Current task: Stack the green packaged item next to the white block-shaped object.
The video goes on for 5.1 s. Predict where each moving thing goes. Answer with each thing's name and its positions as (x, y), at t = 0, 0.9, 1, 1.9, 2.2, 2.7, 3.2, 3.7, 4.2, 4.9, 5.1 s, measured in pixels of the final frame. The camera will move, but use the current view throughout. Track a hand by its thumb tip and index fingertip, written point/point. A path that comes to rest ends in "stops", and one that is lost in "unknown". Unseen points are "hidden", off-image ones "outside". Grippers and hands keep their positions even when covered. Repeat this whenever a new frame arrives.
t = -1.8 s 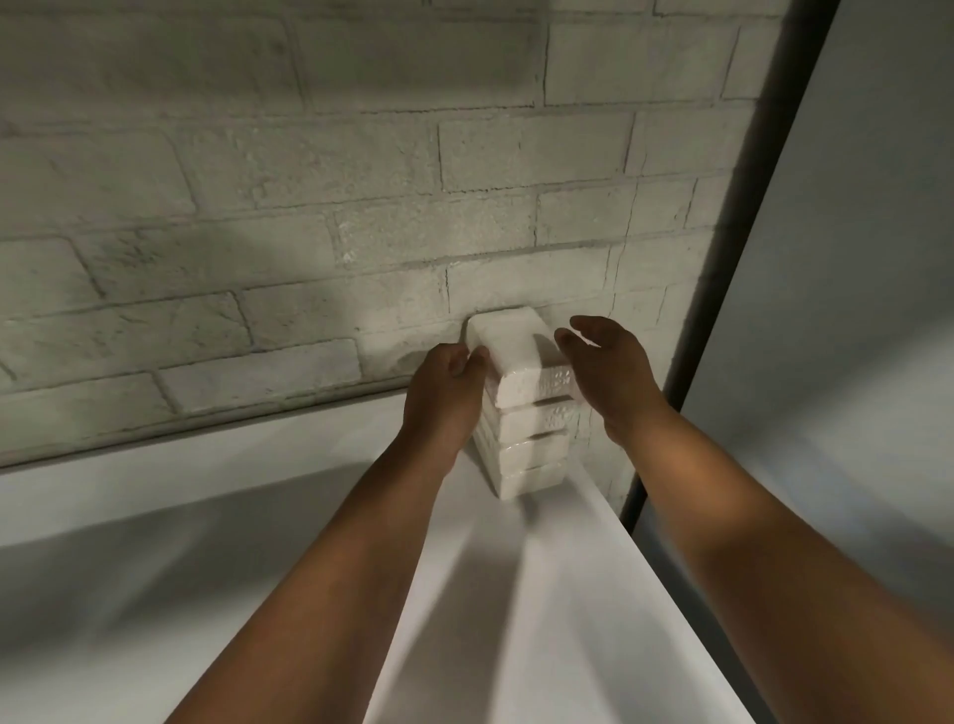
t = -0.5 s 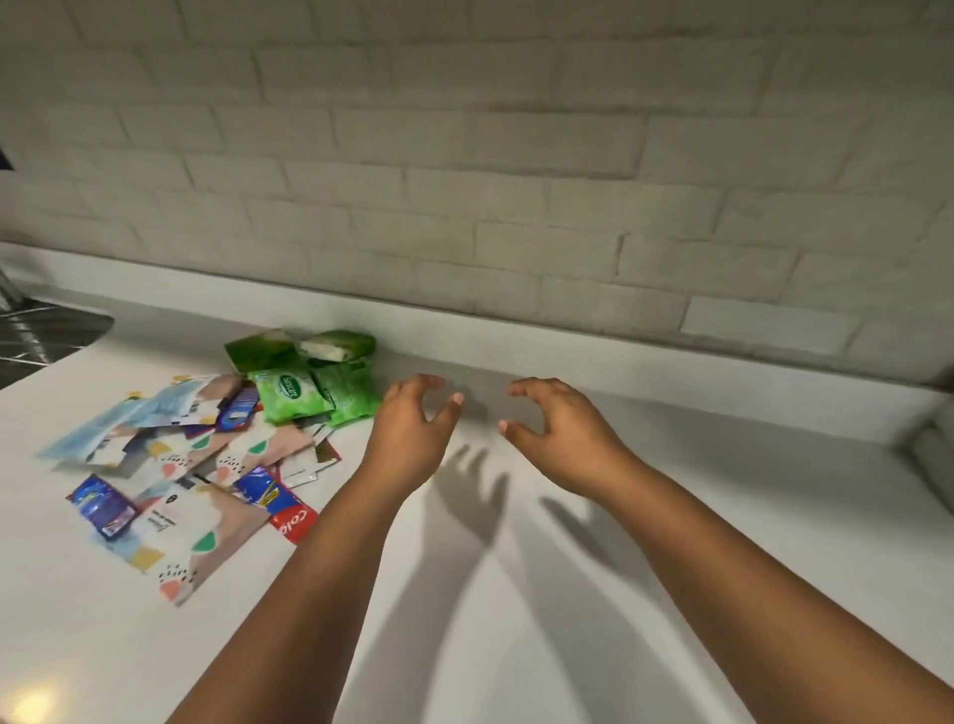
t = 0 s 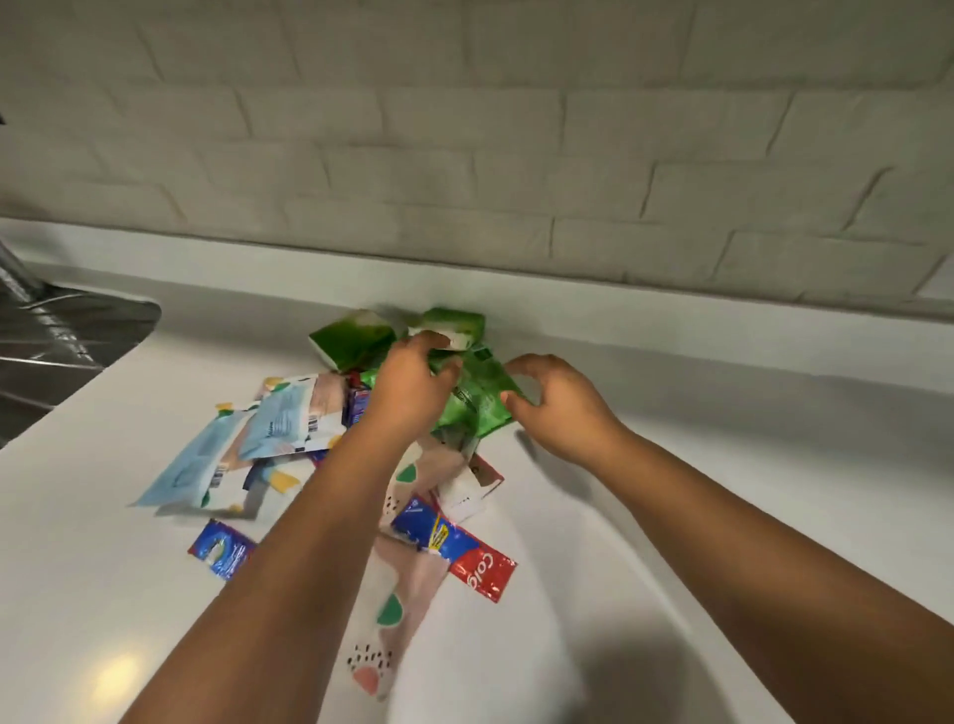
green and white tissue pack: (450, 327) (479, 328) (494, 331) (651, 395) (726, 427) outside outside outside outside outside outside
left hand: (460, 360)/(450, 345) (459, 337)/(458, 327) (475, 339)/(474, 330) (622, 417)/(625, 399) (696, 452)/(699, 435) (925, 517)/(931, 499) outside outside outside outside outside
right hand: (505, 394)/(505, 366) (487, 350)/(487, 337) (503, 355)/(503, 342) (668, 436)/(664, 425) (749, 474)/(743, 455) outside outside outside outside outside outside

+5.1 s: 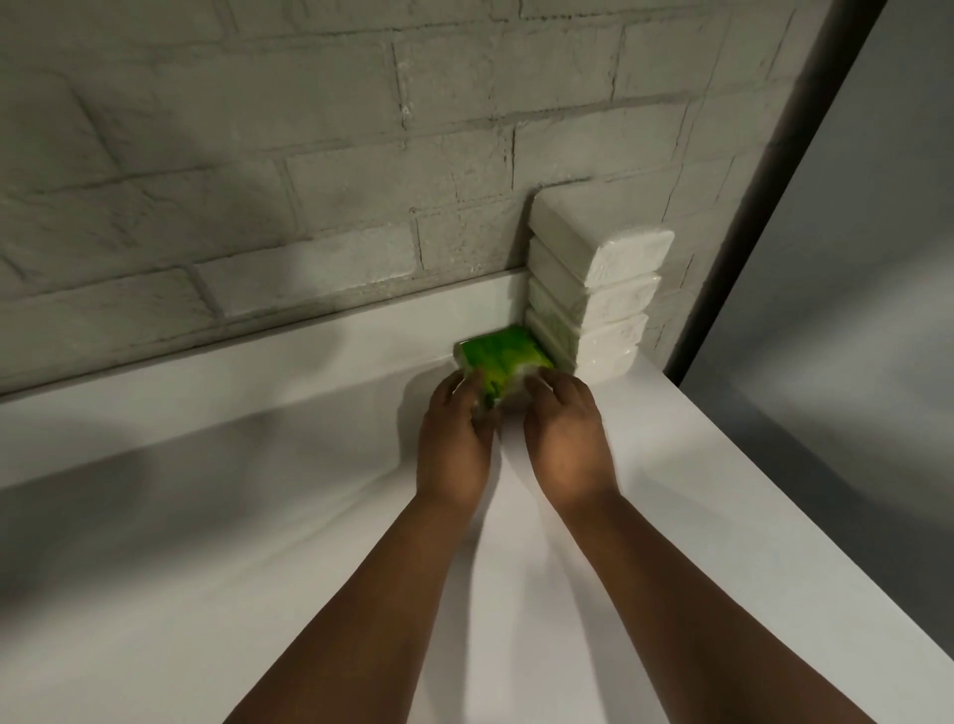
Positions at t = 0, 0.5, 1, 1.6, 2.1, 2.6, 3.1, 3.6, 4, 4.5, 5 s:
green and white tissue pack: outside outside outside outside outside outside outside outside outside outside (129, 595)
left hand: (488, 408)/(483, 374) (383, 514)/(383, 498) outside outside outside outside outside outside outside outside (71, 661)/(73, 613)
right hand: (537, 407)/(531, 384) (445, 519)/(432, 492) (115, 652)/(113, 618) outside outside outside outside outside outside outside (106, 680)/(131, 609)

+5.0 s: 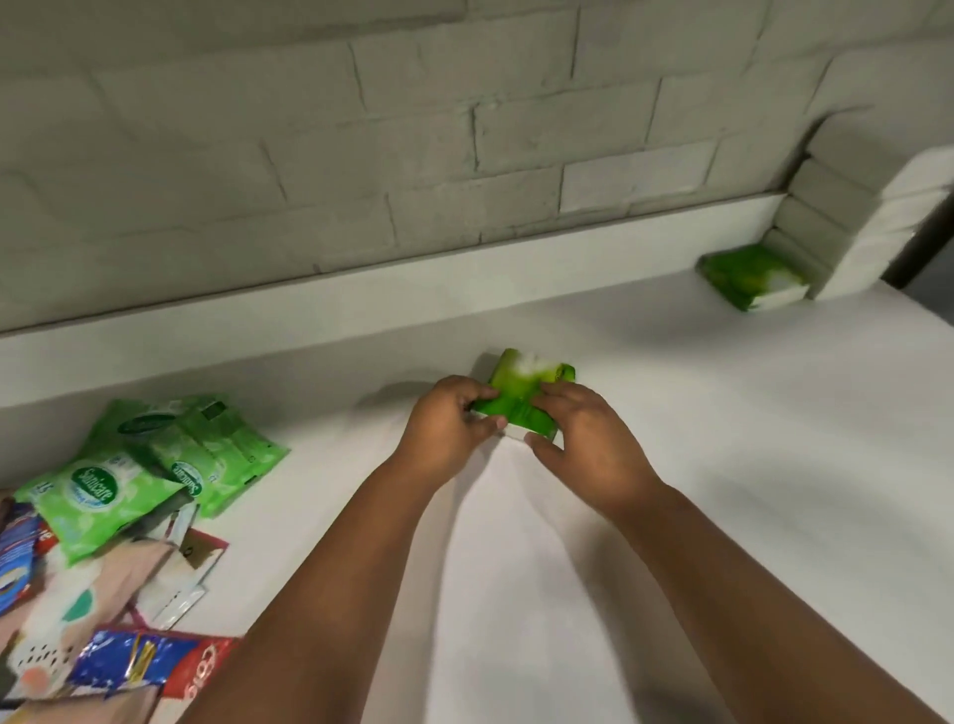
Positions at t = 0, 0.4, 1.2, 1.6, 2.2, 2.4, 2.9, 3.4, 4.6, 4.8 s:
green and white tissue pack: (525, 393) (648, 382) (763, 303) (764, 267) (758, 263) (758, 263) stops
left hand: (505, 422)/(497, 397) (642, 424)/(631, 387) (759, 341)/(761, 314) (767, 289)/(764, 268) (772, 289)/(759, 263) (775, 288)/(760, 263) (713, 310)/(691, 293) (508, 389)/(491, 368) (204, 458)/(184, 449) (206, 470)/(196, 462)
right hand: (532, 435)/(531, 400) (673, 429)/(671, 395) (814, 342)/(808, 313) (817, 283)/(812, 267) (815, 290)/(810, 283) (813, 292)/(805, 278) (748, 321)/(752, 307) (555, 409)/(554, 385) (230, 463)/(270, 445) (242, 456)/(258, 444)

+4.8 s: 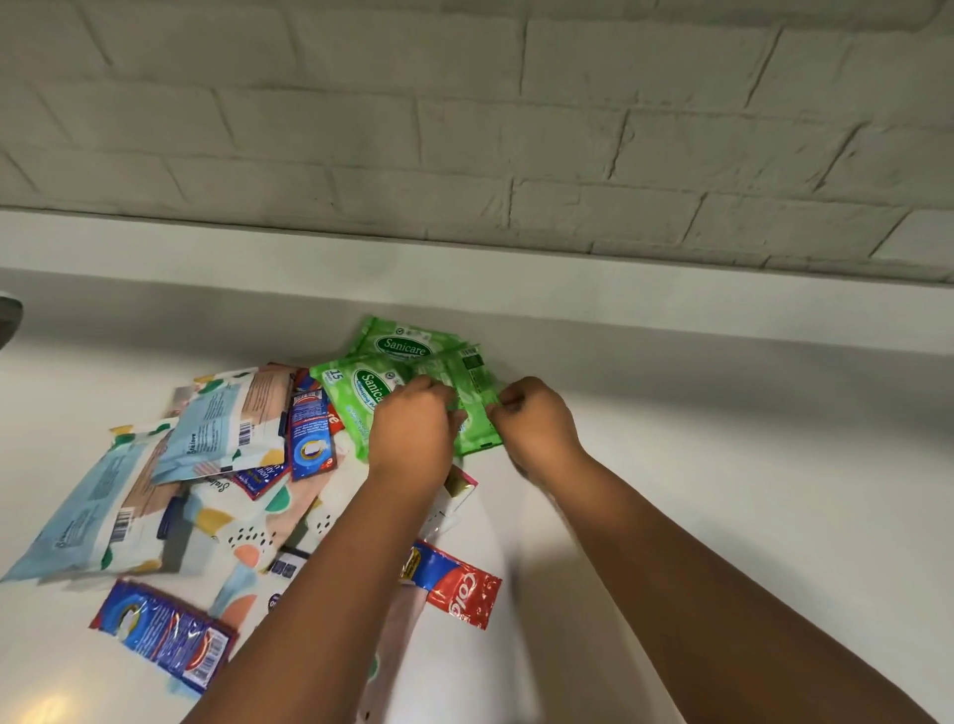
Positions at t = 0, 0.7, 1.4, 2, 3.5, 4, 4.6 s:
green Sanicare wipes pack: (470, 396) (536, 384) (588, 422) (747, 442) (930, 379) (924, 376) (928, 370)
left hand: (461, 407)/(449, 397) (476, 367)/(474, 364) (561, 445)/(555, 421) (727, 464)/(722, 440) (951, 400)/(929, 381) (950, 404)/(925, 373) (886, 463)/(872, 458)
right hand: (488, 405)/(500, 398) (562, 387)/(556, 366) (621, 466)/(617, 439) (798, 494)/(789, 469) outside outside (929, 485)/(918, 465)

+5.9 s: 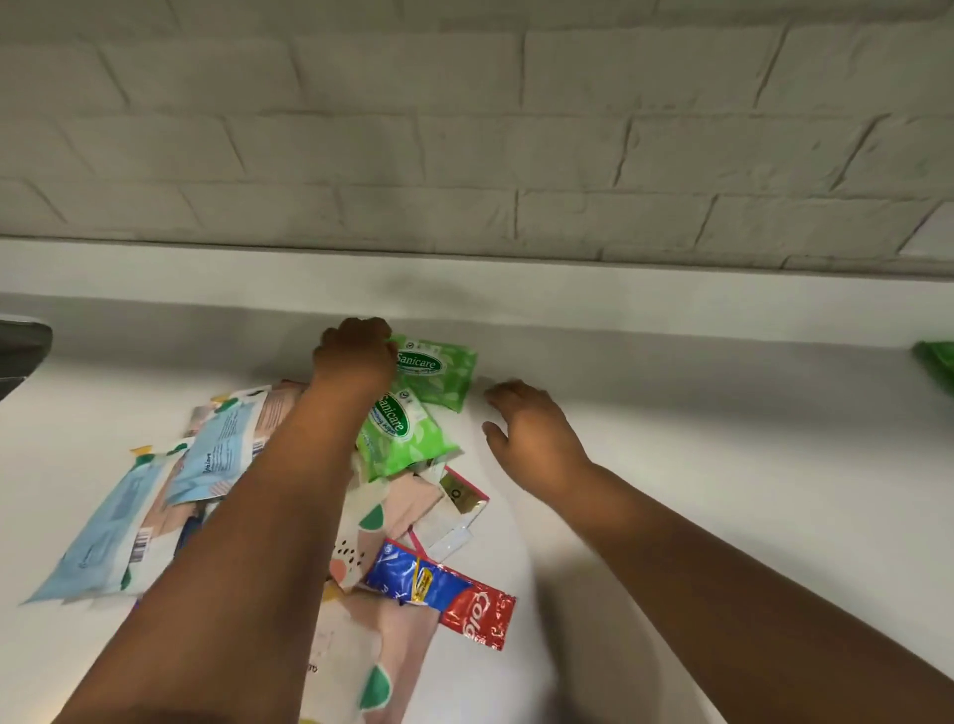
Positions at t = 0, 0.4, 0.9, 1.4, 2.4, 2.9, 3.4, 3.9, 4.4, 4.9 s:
green Sanicare wipes pack: (422, 367) (428, 362) (498, 363) (574, 395) (804, 450) outside outside outside outside outside
left hand: (391, 342)/(384, 331) (397, 362)/(391, 352) (460, 364)/(460, 359) (541, 389)/(531, 380) (800, 459)/(784, 436) outside/(952, 446) outside outside outside outside
right hand: (492, 428)/(491, 402) (448, 396)/(447, 375) (527, 398)/(519, 380) (600, 433)/(598, 410) (868, 496)/(857, 467) outside outside outside outside outside

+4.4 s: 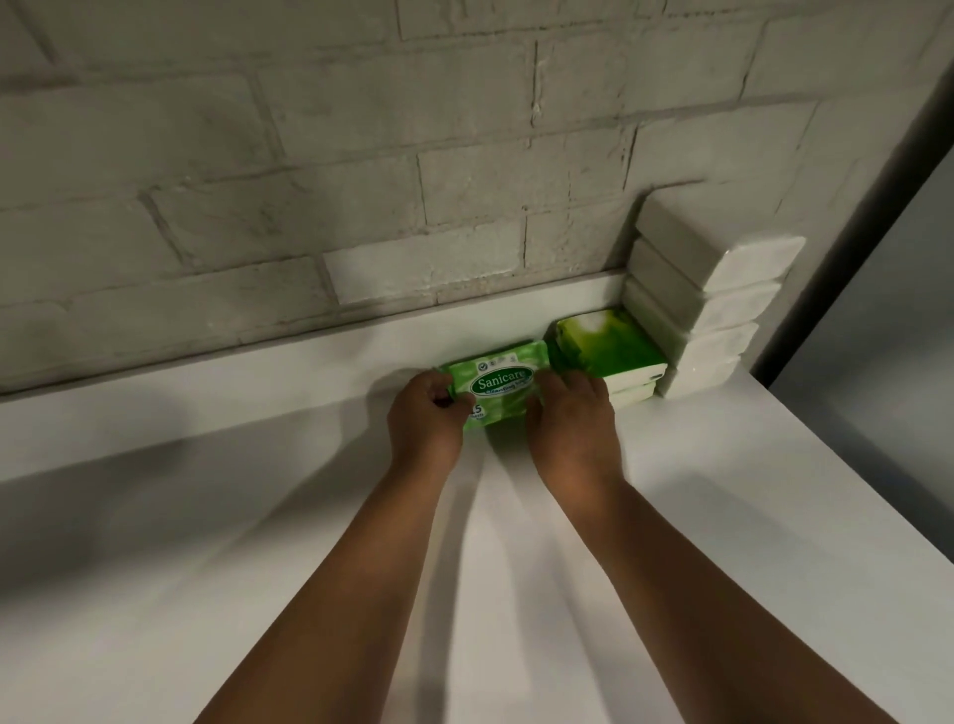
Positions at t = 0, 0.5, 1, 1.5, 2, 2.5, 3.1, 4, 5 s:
green Sanicare wipes pack: outside outside outside outside outside outside outside (223, 570) (509, 492)
left hand: (473, 396)/(455, 381) (478, 385)/(459, 372) (437, 398)/(421, 389) (205, 490)/(197, 483) outside outside outside (152, 635)/(154, 597) (474, 519)/(478, 518)
right hand: (544, 408)/(543, 396) (537, 415)/(527, 390) (487, 432)/(492, 404) (259, 528)/(277, 486) outside outside outside (217, 628)/(226, 563) (551, 530)/(535, 473)

